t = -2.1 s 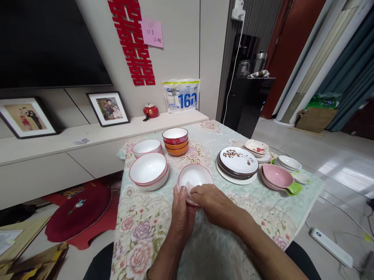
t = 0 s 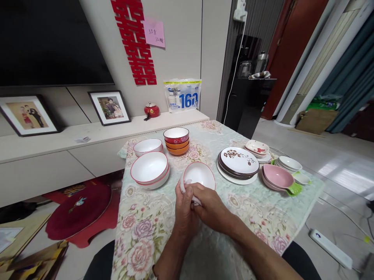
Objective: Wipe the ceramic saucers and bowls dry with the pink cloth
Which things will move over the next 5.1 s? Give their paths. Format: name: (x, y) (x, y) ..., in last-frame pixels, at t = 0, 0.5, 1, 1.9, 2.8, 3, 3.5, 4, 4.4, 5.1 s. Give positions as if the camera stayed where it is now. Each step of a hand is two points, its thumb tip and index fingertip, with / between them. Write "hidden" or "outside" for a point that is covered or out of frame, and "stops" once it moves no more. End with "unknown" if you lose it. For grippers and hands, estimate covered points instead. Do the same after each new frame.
white bowl with red rim: (198, 180) (199, 180) (199, 179) (198, 181) (195, 183) (192, 181) (195, 179) (209, 154) (236, 129) (235, 137)
pink cloth: (191, 187) (196, 196) (192, 184) (197, 186) (219, 182) (219, 186) (221, 197) (222, 210) stops
left hand: (189, 185)/(186, 178) (190, 185)/(185, 177) (190, 186)/(184, 177) (189, 185)/(186, 175) (187, 183)/(180, 175) (180, 182)/(182, 173) (181, 180)/(193, 172) (189, 180)/(193, 176) (199, 186)/(199, 182) (202, 184)/(202, 182)
right hand: (195, 204)/(183, 193) (196, 200)/(190, 198) (197, 201)/(189, 200) (207, 198)/(199, 202) (223, 189)/(217, 190) (216, 212)/(216, 204) (203, 197)/(202, 201) (218, 167)/(214, 171) (238, 135)/(237, 137) (237, 143)/(236, 143)

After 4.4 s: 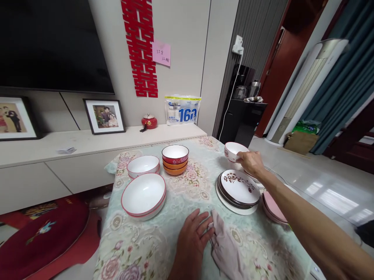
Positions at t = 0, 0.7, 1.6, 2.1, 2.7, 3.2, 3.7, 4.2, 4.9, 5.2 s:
white bowl with red rim: (144, 194) (144, 194) (144, 194) (143, 195) (191, 191) (198, 207) (198, 208) (201, 216) (196, 214) (197, 209)
pink cloth: (227, 250) (227, 250) (227, 250) (227, 250) (227, 250) (227, 250) (227, 225) (204, 205) (201, 212) (198, 220)
left hand: (199, 218)/(198, 211) (202, 215)/(201, 211) (201, 218)/(203, 210) (202, 219)/(203, 208) (186, 209)/(194, 204) (192, 215)/(184, 200) (191, 212)/(183, 200) (204, 224)/(191, 200) (187, 216)/(181, 201) (191, 218)/(181, 202)
right hand: (238, 159)/(237, 160) (235, 165)/(234, 165) (162, 202)/(156, 204) (156, 201)/(160, 207) (203, 209)/(198, 218) (217, 239)/(208, 228) (234, 237)/(223, 222) (208, 213)/(201, 205) (204, 234)/(193, 229) (197, 236)/(189, 235)

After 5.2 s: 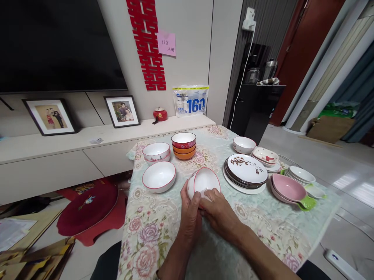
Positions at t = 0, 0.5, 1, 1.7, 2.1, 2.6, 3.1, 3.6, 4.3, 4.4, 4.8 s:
white bowl with red rim: (204, 186) (203, 187) (203, 187) (203, 186) (210, 191) (209, 190) (207, 190) (202, 187) stops
pink cloth: (205, 194) (206, 187) (202, 191) (205, 185) (202, 193) (204, 191) (207, 190) (206, 188) (205, 189) (201, 195) (205, 187)
left hand: (197, 190)/(189, 180) (195, 190)/(189, 178) (195, 190)/(188, 179) (194, 189)/(190, 179) (197, 192)/(196, 181) (198, 192)/(197, 181) (200, 193)/(194, 180) (193, 190)/(188, 180) stops
right hand: (204, 207)/(196, 205) (211, 206)/(200, 202) (207, 211)/(194, 202) (212, 207)/(196, 202) (208, 206)/(194, 199) (207, 206)/(199, 212) (207, 205)/(203, 211) (209, 207)/(199, 207) (205, 206)/(196, 207) (204, 208)/(195, 209) (207, 205)/(198, 202)

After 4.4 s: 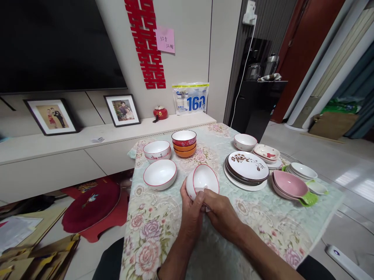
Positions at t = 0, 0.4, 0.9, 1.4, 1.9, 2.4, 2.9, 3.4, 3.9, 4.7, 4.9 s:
white bowl with red rim: (203, 184) (201, 183) (200, 183) (202, 184) (202, 184) (202, 184) (202, 183) (199, 186) (209, 191) stops
pink cloth: (202, 191) (205, 183) (203, 186) (203, 201) (206, 201) (205, 197) (204, 188) (209, 177) (223, 170) (224, 180) (226, 182)
left hand: (199, 190)/(188, 178) (196, 188)/(188, 177) (193, 188)/(186, 178) (194, 188)/(188, 178) (199, 190)/(187, 178) (199, 191)/(188, 177) (198, 190)/(188, 178) (193, 187)/(186, 177) (206, 194)/(196, 177) (215, 204)/(199, 180) (215, 205)/(197, 179)
right hand: (205, 204)/(196, 205) (208, 201)/(198, 198) (209, 206)/(194, 202) (205, 210)/(192, 204) (203, 206)/(198, 207) (204, 205)/(199, 208) (205, 204)/(198, 207) (215, 195)/(205, 190) (224, 179)/(217, 168) (219, 182)/(214, 178) (217, 183)/(215, 178)

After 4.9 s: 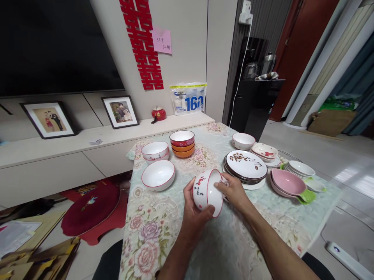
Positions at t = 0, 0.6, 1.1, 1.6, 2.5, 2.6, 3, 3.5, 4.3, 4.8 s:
white bowl with red rim: (209, 192) (207, 204) (207, 195) (205, 206) (209, 205) (208, 206) (204, 199) (203, 189) (218, 201) (210, 198)
pink cloth: (224, 182) (209, 175) (221, 182) (203, 176) (212, 174) (209, 172) (217, 179) hidden hidden (221, 179)
left hand: (212, 205)/(195, 180) (208, 198)/(200, 182) (201, 192)/(190, 182) (199, 193)/(193, 180) (205, 197)/(200, 189) (205, 197)/(200, 189) (194, 191)/(190, 183) (195, 193)/(195, 183) (224, 236)/(218, 210) (214, 206)/(210, 209)
right hand: (215, 183)/(213, 178) (209, 189)/(201, 182) (217, 183)/(214, 176) (207, 188)/(198, 173) (215, 184)/(207, 173) (209, 189)/(201, 178) (214, 182)/(210, 172) (213, 183)/(212, 170) (220, 183)/(217, 175) (222, 173)/(217, 169)

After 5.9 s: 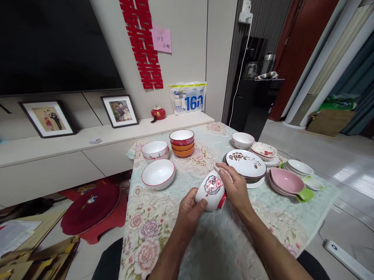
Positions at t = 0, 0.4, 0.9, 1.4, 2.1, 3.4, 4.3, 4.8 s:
white bowl with red rim: (211, 191) (208, 198) (206, 197) (215, 193) (214, 200) (211, 205) (218, 202) (211, 202)
pink cloth: (217, 168) (200, 185) (208, 174) (215, 169) (210, 176) (204, 183) (215, 176) (207, 178)
left hand: (209, 200)/(209, 195) (206, 201)/(207, 194) (203, 196)/(206, 187) (219, 211)/(217, 196) (218, 214)/(217, 201) (204, 196)/(212, 196) (220, 221)/(216, 205) (218, 212)/(214, 202)
right hand: (220, 171)/(215, 166) (203, 197)/(195, 187) (209, 182)/(202, 175) (220, 171)/(213, 166) (213, 179)/(206, 174) (207, 190)/(200, 185) (219, 176)/(212, 175) (209, 185)/(203, 179)

